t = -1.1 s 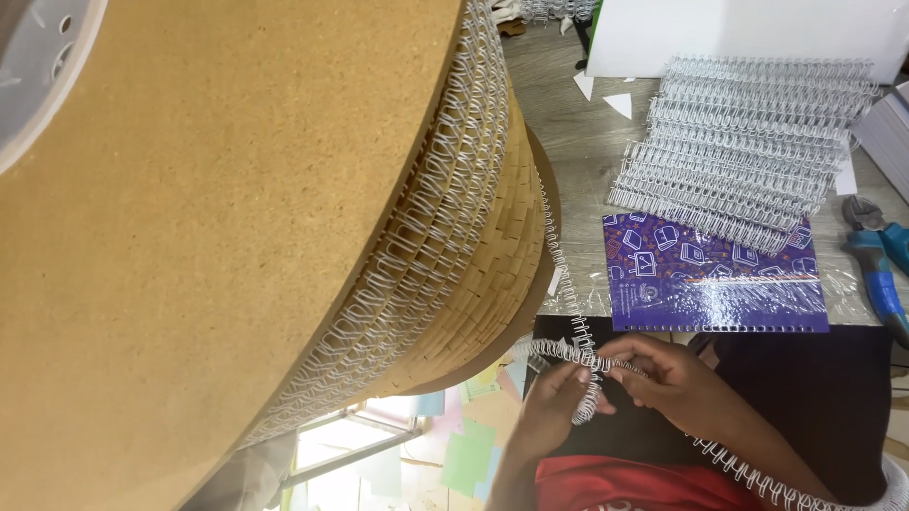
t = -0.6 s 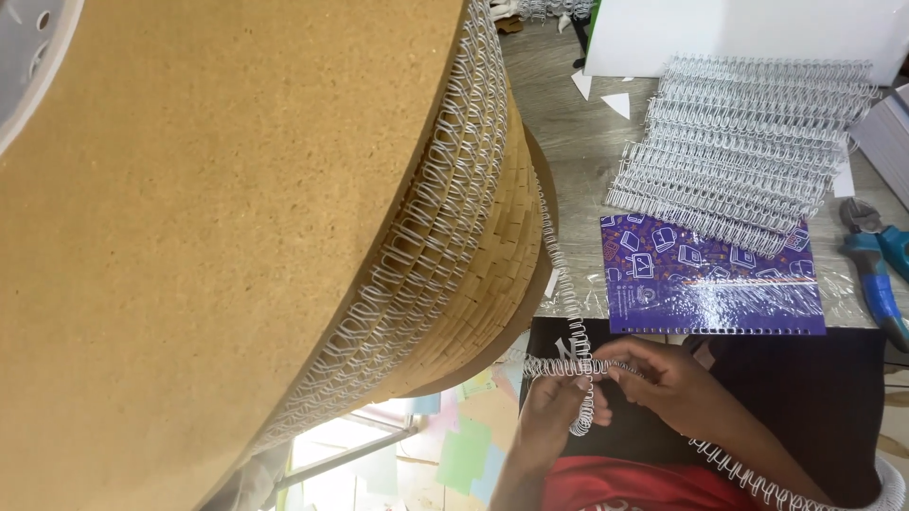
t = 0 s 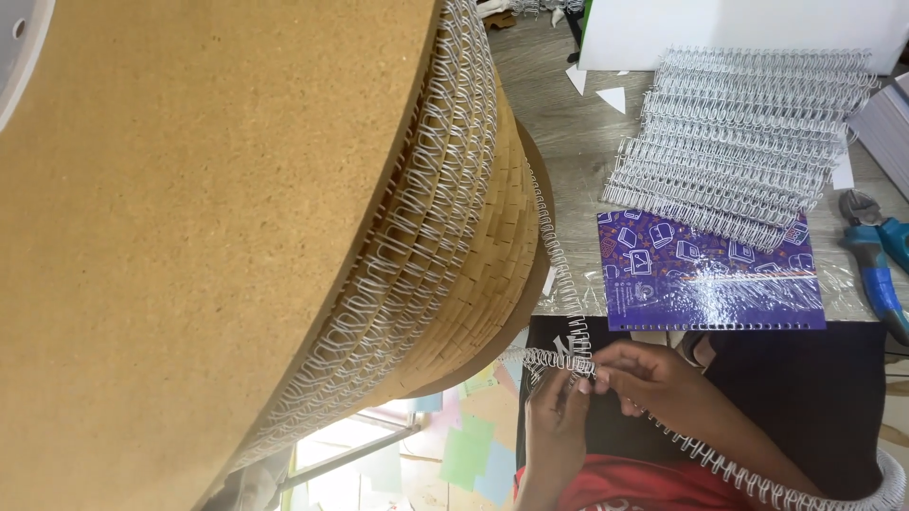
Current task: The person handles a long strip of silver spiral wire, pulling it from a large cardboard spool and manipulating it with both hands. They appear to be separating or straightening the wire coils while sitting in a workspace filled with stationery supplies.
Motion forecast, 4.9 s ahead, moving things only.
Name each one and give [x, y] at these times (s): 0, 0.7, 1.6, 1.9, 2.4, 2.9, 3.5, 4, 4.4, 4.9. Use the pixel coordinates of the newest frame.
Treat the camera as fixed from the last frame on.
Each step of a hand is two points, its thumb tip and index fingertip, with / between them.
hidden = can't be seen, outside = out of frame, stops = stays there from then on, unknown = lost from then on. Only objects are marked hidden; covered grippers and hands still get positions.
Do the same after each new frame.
long silver spiral wire strip: [581, 365] [571, 365] [575, 370] [576, 373] [572, 371] [564, 373] stops
left hand: [583, 380]/[583, 400] [576, 389]/[564, 373] [568, 389]/[589, 390] [576, 392]/[573, 379] [569, 396]/[562, 377] [548, 391]/[547, 378] [565, 390]/[553, 380] [567, 390]/[562, 372] [563, 392]/[555, 376] [565, 391]/[552, 383]
right hand: [601, 374]/[590, 378] [593, 375]/[587, 373] [602, 372]/[599, 385] [592, 382]/[595, 382] [594, 378]/[597, 390] [586, 383]/[578, 375] [579, 380]/[574, 369] [587, 367]/[585, 387] [586, 363]/[587, 387] [585, 379]/[580, 376]

